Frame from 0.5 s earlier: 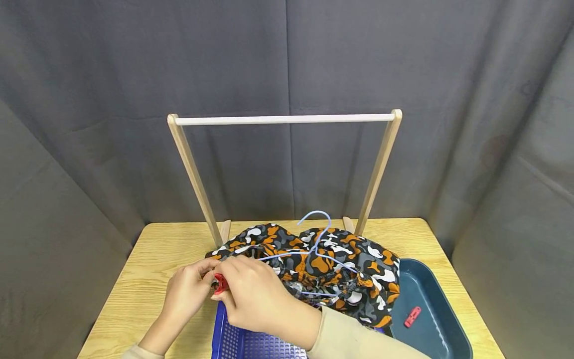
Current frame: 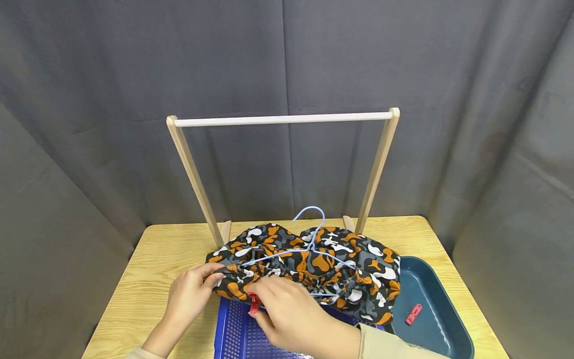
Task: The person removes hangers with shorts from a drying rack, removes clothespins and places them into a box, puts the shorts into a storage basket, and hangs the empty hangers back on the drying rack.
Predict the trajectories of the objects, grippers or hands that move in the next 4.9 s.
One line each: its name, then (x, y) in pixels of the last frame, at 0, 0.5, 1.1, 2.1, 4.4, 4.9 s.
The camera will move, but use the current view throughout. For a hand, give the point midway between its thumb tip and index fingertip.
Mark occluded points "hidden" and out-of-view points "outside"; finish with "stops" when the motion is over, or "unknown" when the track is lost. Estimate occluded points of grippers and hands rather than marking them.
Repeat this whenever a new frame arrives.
red clothespin: (255, 303) (304, 297) (352, 294) (396, 281) hidden (419, 329)
right hand: (253, 295) (300, 290) (346, 287) (389, 278) unknown

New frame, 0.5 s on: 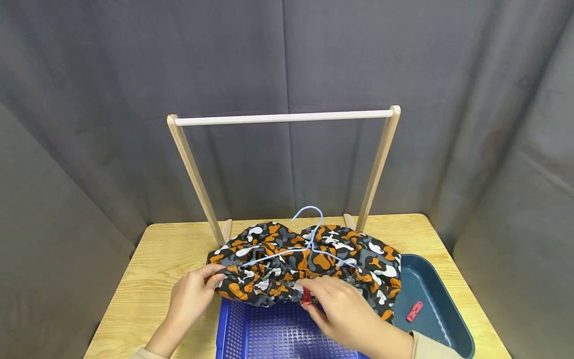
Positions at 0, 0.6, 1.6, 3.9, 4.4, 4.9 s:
red clothespin: (306, 295) (353, 291) (397, 278) hidden (420, 326) (420, 326)
right hand: (301, 288) (347, 285) (390, 276) unknown

